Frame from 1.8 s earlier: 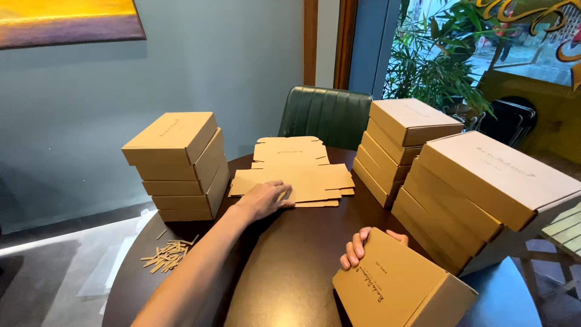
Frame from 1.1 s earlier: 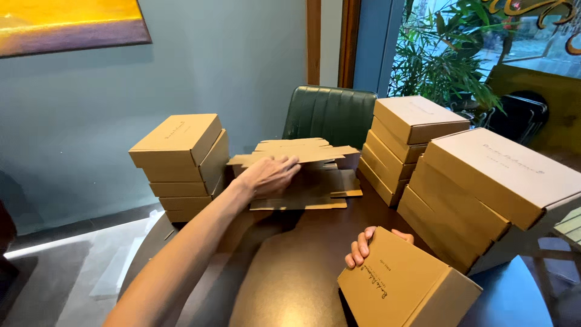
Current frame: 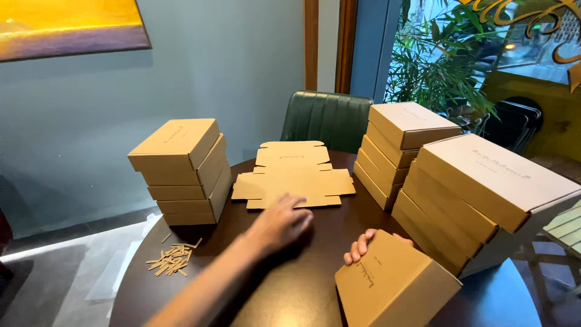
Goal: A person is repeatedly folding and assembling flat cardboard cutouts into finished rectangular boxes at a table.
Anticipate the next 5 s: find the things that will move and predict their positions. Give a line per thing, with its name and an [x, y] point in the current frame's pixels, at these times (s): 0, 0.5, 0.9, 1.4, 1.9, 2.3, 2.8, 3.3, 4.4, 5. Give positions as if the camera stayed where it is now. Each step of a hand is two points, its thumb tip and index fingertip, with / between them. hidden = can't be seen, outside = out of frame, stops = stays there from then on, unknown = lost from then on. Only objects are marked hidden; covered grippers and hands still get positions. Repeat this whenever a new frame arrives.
assembled brown cardboard box: [396, 282] [356, 230] [319, 252] [322, 252] [320, 253] [319, 253] [327, 247] [263, 193] [246, 184] [248, 183]
left hand: [309, 220]/[309, 217] [292, 234]/[296, 252] [263, 223]/[287, 245] [265, 222]/[287, 247] [265, 222]/[288, 253] [259, 222]/[285, 251] [265, 231]/[290, 236] [208, 219]/[254, 212] [193, 215]/[242, 206] [197, 214]/[244, 205]
right hand: [391, 239]/[366, 238] [416, 231]/[385, 219] [374, 235]/[365, 231] [379, 234]/[359, 233] [376, 235]/[360, 229] [376, 234]/[358, 229] [391, 234]/[381, 226] [314, 241]/[326, 217] [299, 204]/[290, 204] [305, 210]/[293, 203]

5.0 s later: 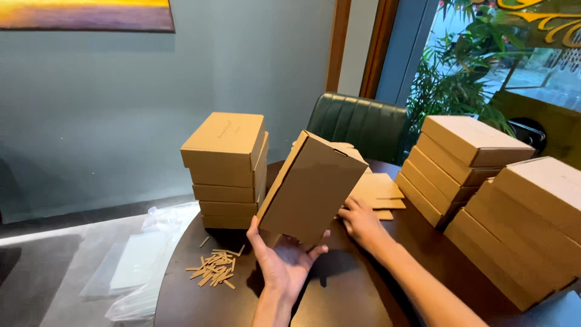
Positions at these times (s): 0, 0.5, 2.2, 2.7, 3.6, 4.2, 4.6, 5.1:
assembled brown cardboard box: [311, 189] [324, 186] [338, 167] stops
flat die-cut cardboard sheet: [363, 189] [396, 258] [451, 286] hidden hidden hidden outside outside
flat die-cut cardboard sheet: [377, 214] [395, 255] [459, 324] [387, 240] stops
left hand: [255, 219]/[300, 212] [272, 219]/[317, 214] [337, 194]/[338, 176] outside outside/[255, 302] outside/[250, 311] outside/[286, 301] [431, 314]/[396, 263]
right hand: [343, 219]/[330, 210] [348, 269]/[336, 253] outside/[362, 312] outside outside [442, 254]/[444, 243] [428, 251]/[425, 256] [433, 255]/[425, 248]

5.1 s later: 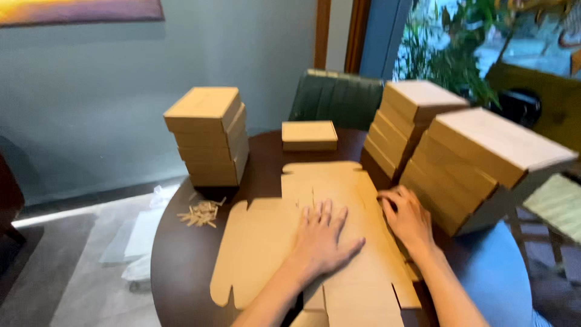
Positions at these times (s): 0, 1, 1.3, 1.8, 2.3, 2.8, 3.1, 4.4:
flat die-cut cardboard sheet: [327, 243] [324, 247] [320, 241] [321, 236] [317, 237] [317, 237] [315, 237] [312, 238]
left hand: [363, 239]/[346, 207] [364, 244]/[348, 212] [360, 240]/[344, 208] [417, 321]/[403, 272] [414, 308]/[399, 282] [404, 266]/[396, 271] [401, 260]/[393, 262] outside/[370, 326]
right hand: [382, 202]/[378, 198] [372, 206]/[378, 198] [371, 209]/[371, 204] [378, 209]/[372, 194] [379, 208]/[372, 191] [377, 208]/[372, 193] [375, 208]/[371, 198] [370, 211]/[363, 204]

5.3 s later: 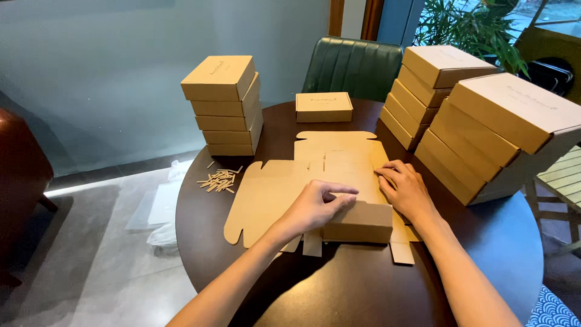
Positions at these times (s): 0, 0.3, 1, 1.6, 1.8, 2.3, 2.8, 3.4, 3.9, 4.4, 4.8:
left hand: [352, 197]/[360, 191] [351, 219]/[356, 216] [353, 227]/[358, 226] [345, 175]/[350, 148] [344, 179]/[348, 149] [345, 170]/[364, 152] [339, 164]/[361, 145] [349, 167]/[350, 148] [323, 173]/[317, 160] [322, 171]/[317, 161] [319, 168]/[316, 163]
right hand: [380, 178]/[376, 174] [379, 178]/[375, 175] [377, 179]/[371, 176] [366, 183]/[362, 178] [366, 184]/[362, 180] [364, 182]/[365, 179] [363, 182]/[361, 174] [363, 182]/[357, 170] [366, 183]/[356, 164] [340, 175]/[346, 164] [327, 179]/[323, 174]

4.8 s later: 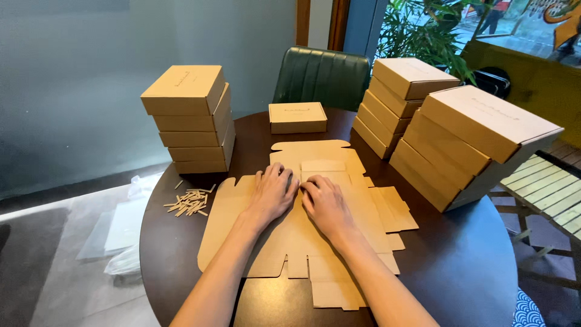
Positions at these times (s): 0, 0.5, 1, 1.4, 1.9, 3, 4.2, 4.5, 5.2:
left hand: [297, 183]/[292, 177] [299, 184]/[293, 179] [304, 220]/[303, 186] [301, 284]/[299, 229] [304, 277]/[301, 267] [259, 279]/[256, 257] [247, 288]/[273, 267] [259, 266]/[270, 246] [261, 214]/[263, 190]

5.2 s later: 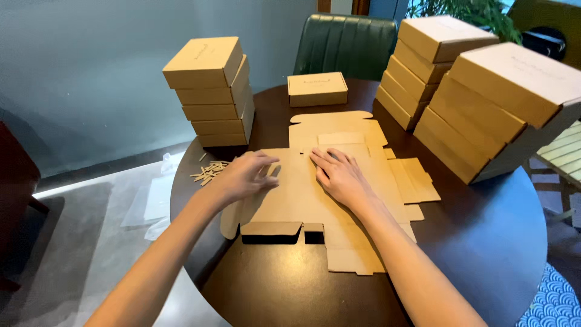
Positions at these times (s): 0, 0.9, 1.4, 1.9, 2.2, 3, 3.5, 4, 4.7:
left hand: [277, 185]/[280, 162] [280, 180]/[280, 156] [283, 177]/[283, 156] [259, 169]/[254, 151] [258, 158]/[250, 145] [248, 161]/[253, 154] [228, 265]/[226, 200] [215, 231]/[226, 222] [233, 241]/[238, 217]

